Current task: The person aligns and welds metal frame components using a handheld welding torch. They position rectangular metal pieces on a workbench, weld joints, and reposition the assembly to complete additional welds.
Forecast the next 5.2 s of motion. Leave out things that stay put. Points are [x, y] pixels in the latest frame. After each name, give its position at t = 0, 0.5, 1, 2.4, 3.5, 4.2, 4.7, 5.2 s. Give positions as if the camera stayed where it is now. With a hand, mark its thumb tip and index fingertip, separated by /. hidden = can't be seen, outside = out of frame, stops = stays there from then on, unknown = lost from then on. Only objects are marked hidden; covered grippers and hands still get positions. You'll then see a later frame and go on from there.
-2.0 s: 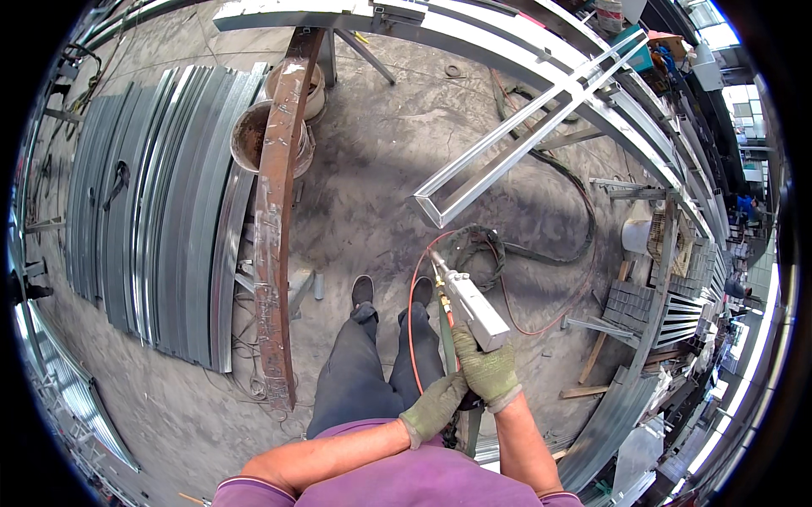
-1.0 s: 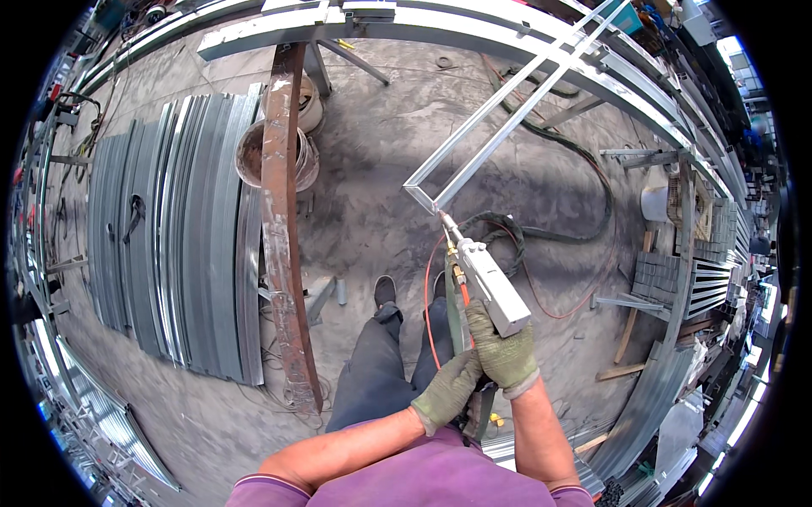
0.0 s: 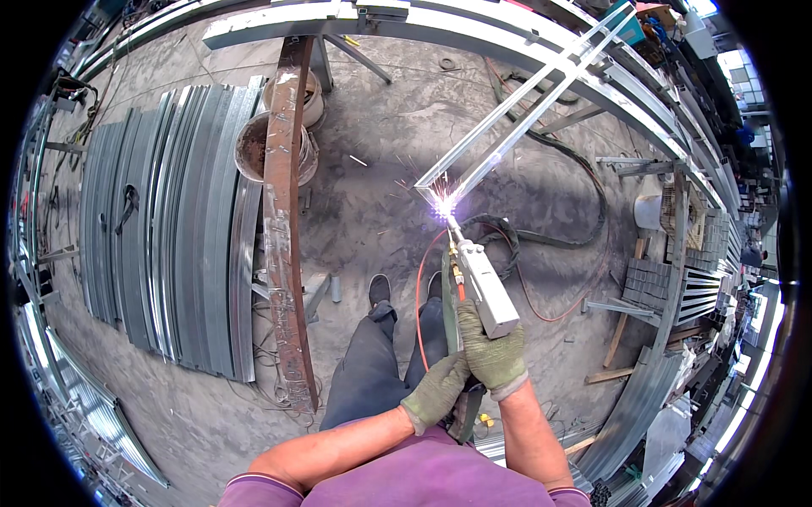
silver handheld welding torch: [485, 285] [482, 288] [482, 293] [527, 298] [538, 277] [482, 267] [463, 266] [455, 255]
left hand: [469, 364]/[481, 359] [469, 366]/[481, 360] [468, 367]/[480, 366] [525, 364]/[529, 353] [503, 343]/[487, 322] [433, 292]/[444, 259] [431, 297]/[447, 269] [431, 295]/[438, 260]
right hand: [461, 314]/[466, 307] [459, 317]/[464, 309] [457, 319]/[463, 309] [518, 331]/[517, 318] [516, 311]/[514, 295] [455, 281]/[461, 268] [438, 266]/[443, 260] [426, 255]/[429, 252]

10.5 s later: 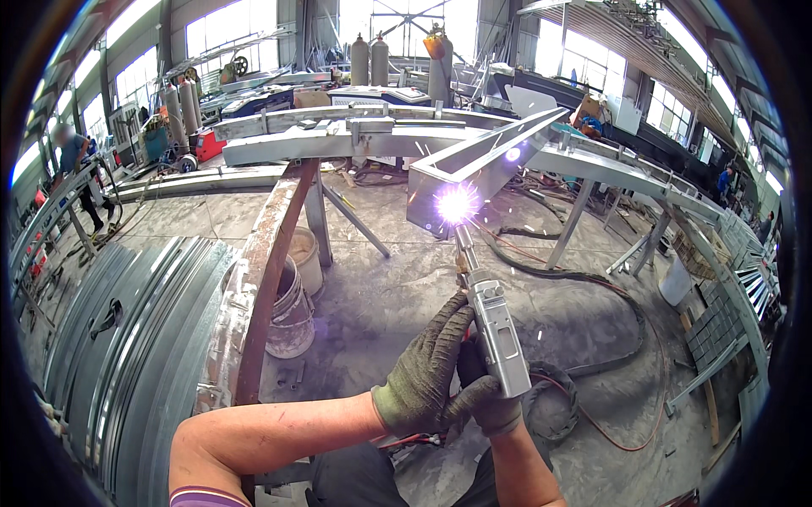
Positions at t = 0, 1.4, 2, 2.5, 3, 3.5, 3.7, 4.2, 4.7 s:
silver handheld welding torch: [492, 323] [491, 328] [492, 330] [490, 333] [490, 334] stops
left hand: [491, 384]/[474, 301] [491, 389]/[470, 309] [491, 392]/[469, 312] [491, 391]/[468, 314] stops
right hand: [460, 363]/[460, 357] [470, 373]/[466, 368] [459, 378]/[468, 366] [462, 374]/[466, 369] [468, 375]/[466, 374] [472, 373]/[466, 373] [462, 379]/[464, 373] stops

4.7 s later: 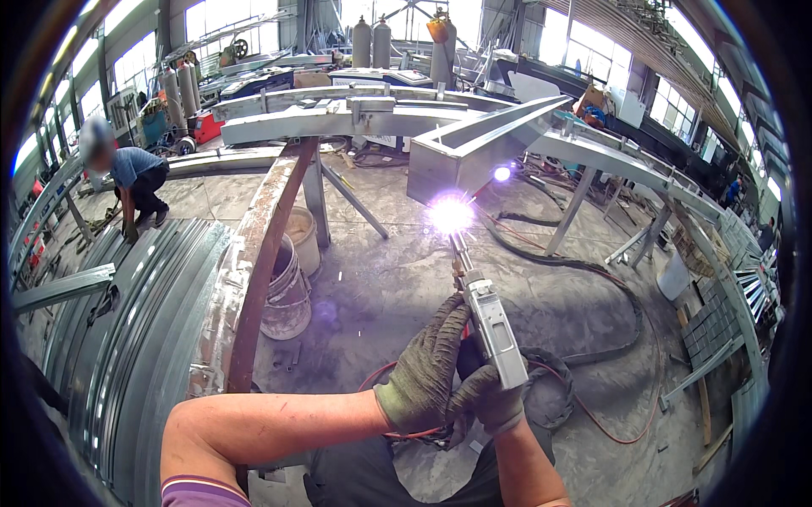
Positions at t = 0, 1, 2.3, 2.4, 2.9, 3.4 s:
silver handheld welding torch: [488, 322] [515, 315] [515, 311] [523, 314] [510, 309] [527, 311]
narrow rectangular metal frame: [496, 137] [535, 135] [533, 145] [541, 156] [506, 146] [523, 138]
left hand: [488, 375]/[469, 300] [506, 166]/[470, 105] [462, 206]/[464, 164] [489, 198]/[463, 155] [481, 186]/[426, 161] [443, 176]/[442, 129]
right hand: [456, 363]/[462, 360] [493, 336]/[497, 328] [494, 332]/[502, 324] [499, 332]/[504, 326] [492, 329]/[494, 323] [496, 326]/[503, 319]

